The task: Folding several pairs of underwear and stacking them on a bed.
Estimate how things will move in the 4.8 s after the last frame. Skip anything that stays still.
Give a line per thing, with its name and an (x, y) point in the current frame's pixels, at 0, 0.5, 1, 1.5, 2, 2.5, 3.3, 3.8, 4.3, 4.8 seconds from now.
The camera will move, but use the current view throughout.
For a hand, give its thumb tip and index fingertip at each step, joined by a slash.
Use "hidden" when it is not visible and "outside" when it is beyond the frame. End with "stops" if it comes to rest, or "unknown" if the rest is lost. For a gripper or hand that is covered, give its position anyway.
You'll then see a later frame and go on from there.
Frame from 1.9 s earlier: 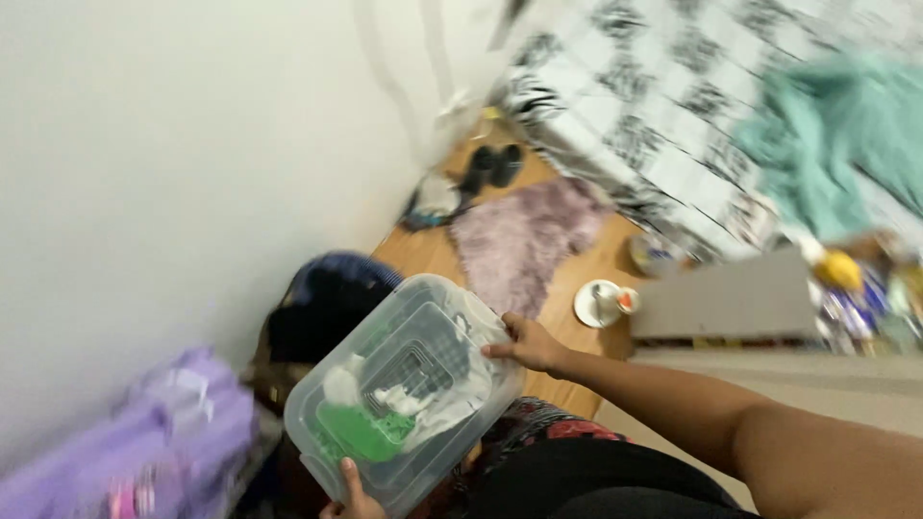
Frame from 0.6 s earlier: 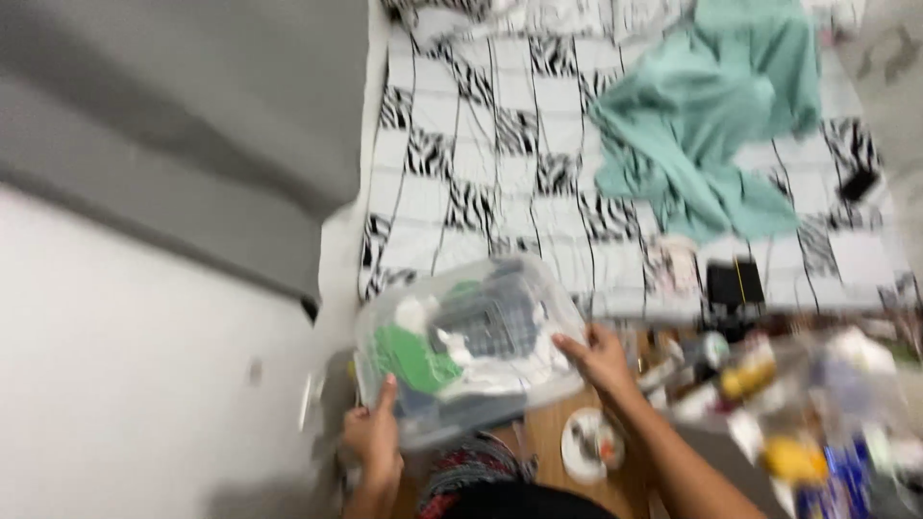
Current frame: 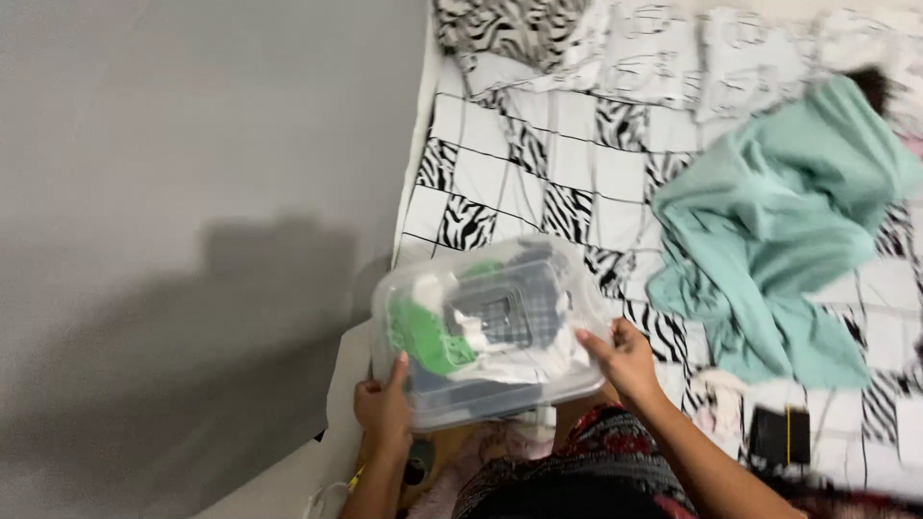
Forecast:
clear plastic storage bin: (490, 339) (483, 317) (434, 279) (408, 237) (392, 273) stops
clear plastic lid with handle: (492, 320) (481, 298) (429, 264) (404, 225) (359, 148) (572, 148) (601, 145) stops
dark plaid boxer shorts: (519, 303) (499, 281) (445, 242) (424, 208) (380, 225) (321, 249) (548, 274) (526, 301) (569, 304) (569, 304)
bunch of green bandana, white and blue striped cloths: (430, 334) (428, 325) (385, 303) (349, 263) (347, 296) (347, 296) (347, 296) (347, 296) (353, 262) (533, 355)
left hand: (402, 357)/(388, 383) (405, 352)/(396, 387) (372, 336)/(372, 366) (328, 293)/(309, 328) (229, 255)/(186, 268) (330, 285)/(307, 265) (453, 300)/(389, 292) (430, 347)/(429, 336) (334, 273)/(315, 286) (546, 399)/(527, 379)
right hand: (584, 335)/(593, 336) (559, 288)/(566, 289) (510, 240)/(520, 237) (487, 192)/(497, 174) (489, 146)/(491, 143) (618, 167)/(626, 140) (498, 260)/(485, 236) (542, 252)/(531, 246) (523, 294)/(504, 278) (464, 224)/(461, 216)

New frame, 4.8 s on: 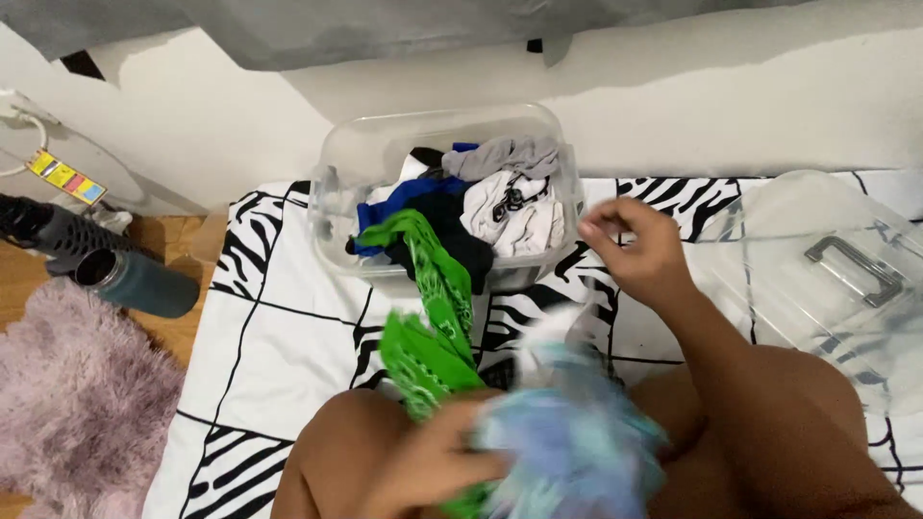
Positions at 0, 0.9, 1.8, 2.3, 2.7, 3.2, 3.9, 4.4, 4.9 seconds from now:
clear plastic storage bin: (447, 195) (447, 195) (343, 220) (257, 251) stops
bunch of green bandana, white and blue striped cloths: (512, 404) (508, 438) stops
black underwear: (454, 245) (420, 303) (602, 327) (551, 321) (533, 311) (493, 343) (506, 325) (511, 309) (520, 232)
left hand: (502, 456)/(505, 421) (445, 307)/(455, 298) (374, 306)/(354, 323) (514, 294)/(498, 263) (442, 257)/(452, 272) (472, 276)/(489, 292) (335, 317)/(376, 351) (436, 340)/(422, 319) (418, 234)/(412, 223)
right hand: (586, 231)/(590, 221) (495, 444)/(495, 417) (641, 218)/(646, 242) (539, 229)/(552, 236) (594, 275)/(590, 272) (540, 311)/(523, 306) (650, 287)/(666, 268) (646, 310)/(669, 282) (639, 200)/(645, 193)

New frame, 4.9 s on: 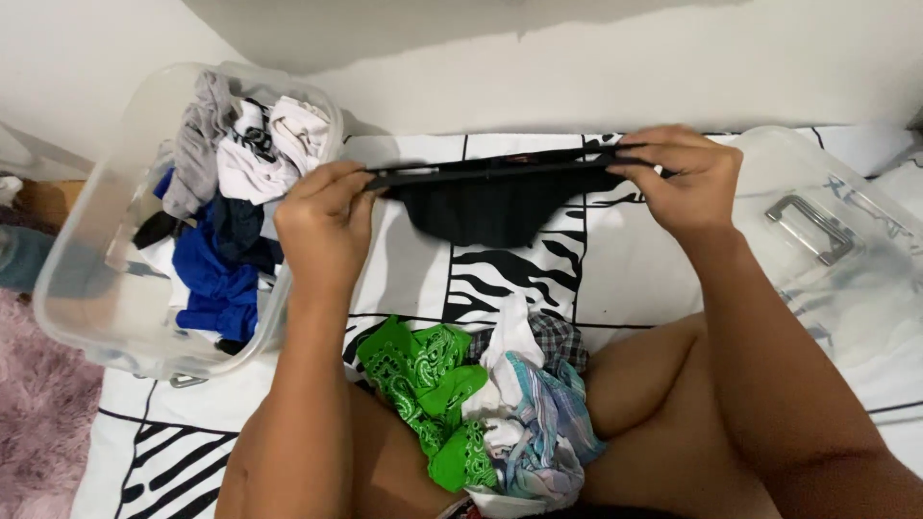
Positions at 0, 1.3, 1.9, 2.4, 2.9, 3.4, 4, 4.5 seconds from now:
black underwear: (493, 195) (485, 213) (488, 232) (483, 229) (480, 236) (487, 238) (484, 247) (495, 249)
left hand: (379, 200)/(371, 187) (464, 277)/(467, 256) (455, 255)/(442, 263) (472, 271)/(473, 258) (468, 252)/(452, 262) (475, 268)/(472, 246) (471, 247)/(455, 247) (491, 264)/(482, 243)
right hand: (614, 162)/(620, 154) (535, 263)/(521, 242) (529, 251)/(544, 240) (514, 275)/(501, 253) (508, 244)/(511, 238) (523, 229)/(552, 215) (496, 248)/(502, 244) (524, 243)/(532, 246)

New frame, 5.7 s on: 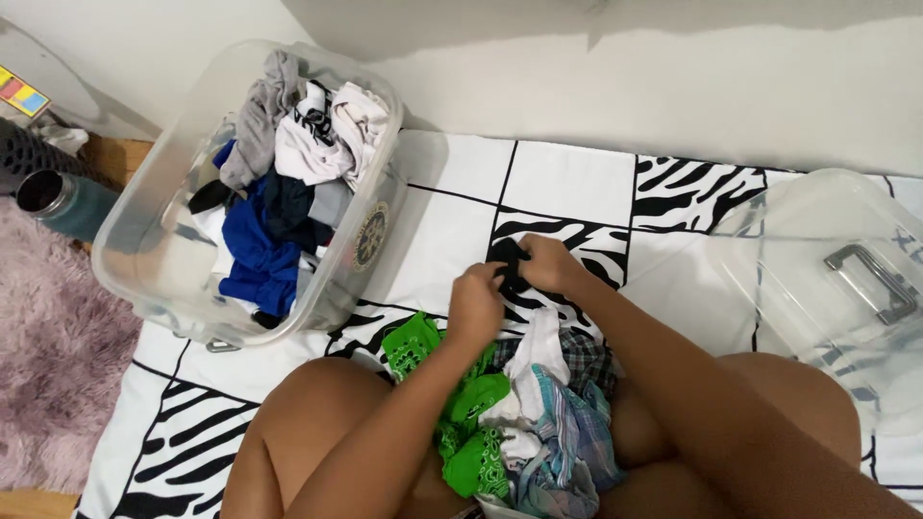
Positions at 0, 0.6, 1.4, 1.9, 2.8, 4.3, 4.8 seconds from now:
black underwear: (508, 262) (506, 267) (507, 252) (503, 276) (502, 253) (551, 266) (530, 269)
left hand: (499, 279)/(501, 267) (497, 275)/(483, 266) (488, 239)/(498, 232) (486, 245)/(485, 219) (493, 258)/(474, 225) (514, 257)/(540, 251) (513, 260)/(513, 252)
right hand: (510, 265)/(521, 250) (509, 256)/(517, 274) (534, 232)/(538, 231) (509, 289)/(494, 247) (508, 259)/(505, 239) (583, 203)/(552, 233) (564, 227)/(544, 235)

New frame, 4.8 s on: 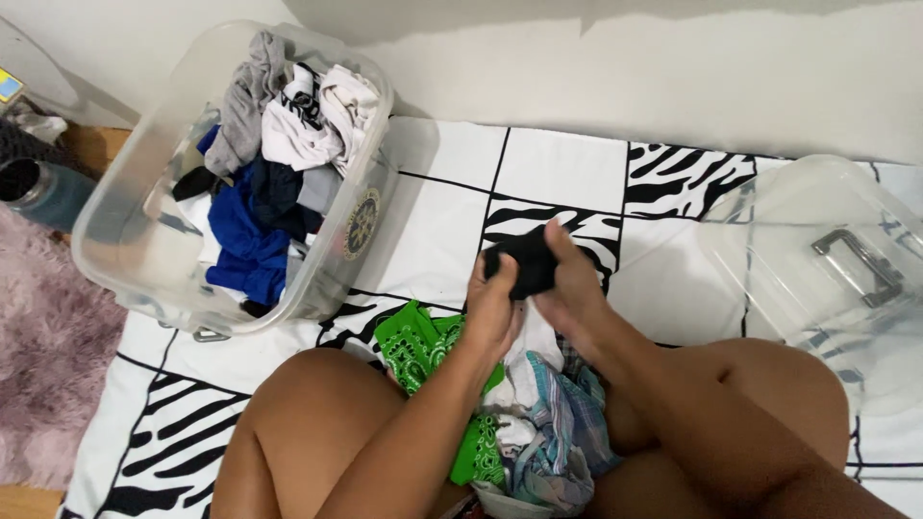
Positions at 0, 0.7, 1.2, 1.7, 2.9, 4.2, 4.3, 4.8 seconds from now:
black underwear: (525, 264) (481, 261) (508, 259) (528, 250) (487, 266) (502, 250) (513, 247) (497, 278)
left hand: (508, 255)/(508, 247) (447, 255)/(460, 257) (504, 256)/(504, 263) (479, 234)/(508, 235) (459, 256)/(474, 251) (470, 243)/(471, 244) (473, 240)/(484, 245) (452, 240)/(480, 251)
right hand: (559, 221)/(540, 230) (482, 275)/(509, 241) (540, 249)/(519, 251) (571, 207)/(545, 218) (500, 255)/(512, 237) (541, 230)/(520, 226) (552, 229)/(526, 222) (511, 250)/(514, 266)

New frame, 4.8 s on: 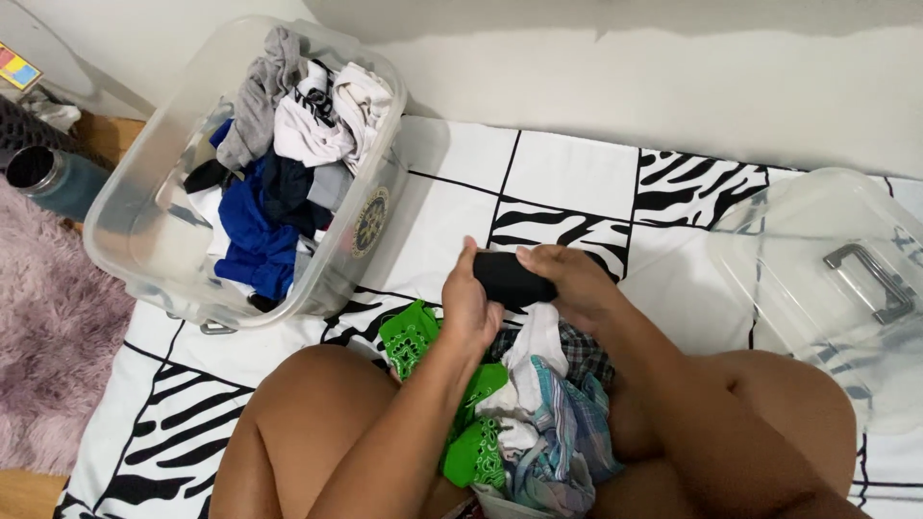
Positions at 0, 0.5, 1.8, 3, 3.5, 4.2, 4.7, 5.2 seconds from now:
black underwear: (513, 278) (484, 203) (446, 239) stops
white underwear with black lettered waistband: (309, 118) (309, 118) (314, 169) (553, 293) (605, 270) (544, 225) (554, 217) (551, 215)
left hand: (467, 239)/(495, 251) (377, 158)/(354, 138) (422, 146)/(427, 137) (465, 248)/(450, 243) (469, 258)/(445, 243) (472, 271)/(465, 258) (480, 226)/(473, 228) (506, 260)/(503, 250)
right hand: (526, 251)/(528, 267) (496, 233)/(492, 197) (584, 221)/(588, 188) (731, 260)/(721, 262) (775, 258)/(838, 255) (644, 278)/(651, 273) (629, 253)/(648, 262) (607, 269)/(596, 250)

